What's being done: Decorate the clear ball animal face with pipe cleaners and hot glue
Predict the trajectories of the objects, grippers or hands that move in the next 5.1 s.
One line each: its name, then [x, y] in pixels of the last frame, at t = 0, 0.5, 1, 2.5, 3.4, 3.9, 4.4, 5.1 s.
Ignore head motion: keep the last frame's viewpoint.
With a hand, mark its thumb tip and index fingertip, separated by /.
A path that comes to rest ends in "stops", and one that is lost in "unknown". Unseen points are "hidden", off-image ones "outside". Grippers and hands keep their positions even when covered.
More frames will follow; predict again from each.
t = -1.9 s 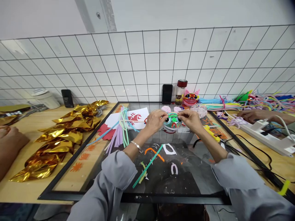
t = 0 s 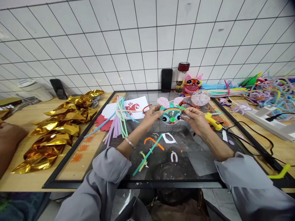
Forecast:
short bright green pipe cleaner: [181, 108] [180, 108] [181, 108] [179, 138] [178, 142] [181, 146] stops
long cream pipe cleaner: hidden hidden hidden hidden hidden [108, 85] [162, 106] [174, 106]
left hand: [164, 111]/[162, 108] [165, 111]/[163, 109] [163, 109]/[163, 108] [108, 117]/[110, 117] [121, 111]/[122, 113] [93, 96]/[96, 97] [135, 110]/[138, 110] [168, 107]/[170, 107]
right hand: [184, 111]/[186, 112] [184, 111]/[186, 112] [184, 111]/[186, 111] [182, 133]/[186, 135] [181, 139]/[184, 139] [184, 130]/[180, 130] [184, 114]/[181, 98] [182, 106]/[177, 107]

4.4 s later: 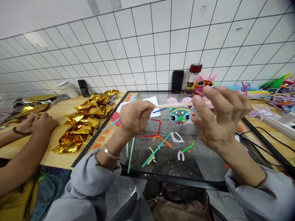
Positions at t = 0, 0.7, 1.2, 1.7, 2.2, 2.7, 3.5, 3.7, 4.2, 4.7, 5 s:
long cream pipe cleaner: [173, 106] [183, 106] [178, 109] [178, 109] [177, 109] [177, 109] [176, 109] stops
left hand: [149, 107]/[151, 108] [178, 107]/[180, 107] [169, 112]/[170, 114] [168, 113]/[169, 116] [169, 114]/[170, 116] [168, 115]/[170, 113] [165, 114]/[167, 115] [165, 114]/[166, 116] [166, 114]/[167, 116] [168, 115]/[171, 114] [168, 114]/[169, 114]
right hand: [193, 114]/[191, 98] [192, 107]/[187, 107] [192, 110]/[191, 112] [193, 111]/[190, 113] [192, 113]/[189, 113] [192, 113]/[189, 113] [189, 111]/[189, 113] [189, 111]/[187, 113] [191, 113]/[186, 112] stops

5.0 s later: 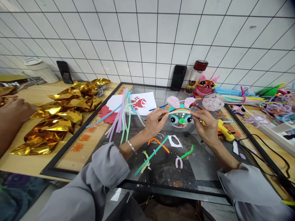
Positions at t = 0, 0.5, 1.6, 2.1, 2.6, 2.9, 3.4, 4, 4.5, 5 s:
long cream pipe cleaner: [176, 110] [176, 111] [177, 110] [176, 110] [177, 110] [177, 109] [177, 110] [177, 111] [172, 109] [169, 104]
right hand: [194, 117]/[188, 114] [194, 117]/[189, 115] [193, 117]/[189, 115] [193, 117]/[188, 115] [194, 117]/[188, 115] [194, 117]/[188, 115] [194, 118]/[189, 115] [194, 118]/[189, 115] [186, 140]/[177, 132] [202, 127]/[197, 122]

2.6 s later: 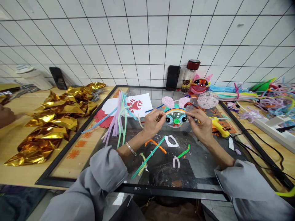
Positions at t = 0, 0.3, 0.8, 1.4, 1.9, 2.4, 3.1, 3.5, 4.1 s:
clear ball animal face: [176, 117] [176, 117] [176, 117] [176, 117] [176, 117] [176, 117] [184, 93] [175, 103] [173, 112]
long cream pipe cleaner: [171, 110] [172, 110] [172, 110] [172, 111] [167, 110] [163, 105] [167, 83] [164, 93] [164, 101]
left hand: [164, 116]/[165, 118] [164, 116]/[165, 119] [164, 116]/[166, 118] [164, 115]/[166, 118] [161, 113]/[161, 115] [160, 112]/[159, 113] [166, 91]/[162, 95] [162, 100]/[160, 103] [163, 107]/[160, 110]
right hand: [188, 117]/[183, 114] [189, 117]/[183, 115] [189, 117]/[183, 114] [189, 117]/[184, 114] [181, 139]/[172, 133] [197, 126]/[193, 121] [194, 104]/[191, 97] [183, 110]/[182, 104] [175, 119]/[178, 109]

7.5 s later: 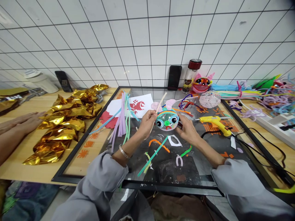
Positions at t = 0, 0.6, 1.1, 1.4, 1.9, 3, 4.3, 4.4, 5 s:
clear ball animal face: [167, 120] [172, 117] stops
long cream pipe cleaner: [159, 107] [162, 107] [162, 106] [163, 105] [165, 105] [174, 120] [164, 155] stops
short cream pipe cleaner piece: hidden hidden hidden hidden hidden hidden [152, 101] [153, 102] [173, 112]
red-handled scissors: [175, 121] [175, 121] [175, 121] [193, 118] [192, 128] [186, 138] [197, 122] [200, 117] [191, 130]
left hand: [158, 114]/[156, 116] [162, 112]/[160, 114] [162, 112]/[160, 115] [162, 112]/[161, 115] [163, 112]/[162, 114] [169, 126]/[167, 119] [159, 114]/[163, 110] [159, 114]/[163, 111] [169, 122]/[164, 116]
right hand: [177, 128]/[173, 114] [183, 123]/[181, 108] [187, 125]/[186, 111] [193, 121]/[198, 107] [185, 129]/[184, 113] [180, 135]/[175, 126] [192, 125]/[190, 113] [198, 120]/[200, 111] [192, 129]/[194, 133]

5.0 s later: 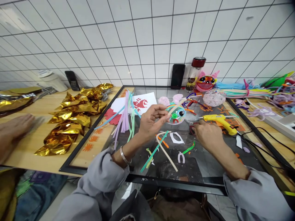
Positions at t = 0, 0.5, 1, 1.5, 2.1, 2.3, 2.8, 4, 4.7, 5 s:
short cream pipe cleaner piece: [175, 107] [190, 128] [194, 112] [184, 113] [172, 121] [164, 122] [159, 112] [171, 124] stops
yellow hot glue gun: [219, 122] [219, 122] [219, 122] [219, 122] [219, 122] [215, 119] [220, 108] [196, 99] [193, 100] [193, 100]
left hand: [170, 117]/[166, 111] [180, 135]/[179, 136] [162, 145]/[156, 145] [179, 118]/[176, 111] [173, 119]/[175, 123] [164, 114]/[169, 118] [160, 114]/[165, 113] [169, 124]/[175, 121] stops
right hand: [195, 127]/[196, 132] [188, 127]/[186, 127] [198, 117]/[199, 114] [190, 115]/[191, 115] [185, 118]/[185, 120] [208, 121]/[223, 122] [218, 112]/[225, 111] [199, 105]/[201, 104] [195, 106]/[199, 107] [196, 106]/[199, 108]

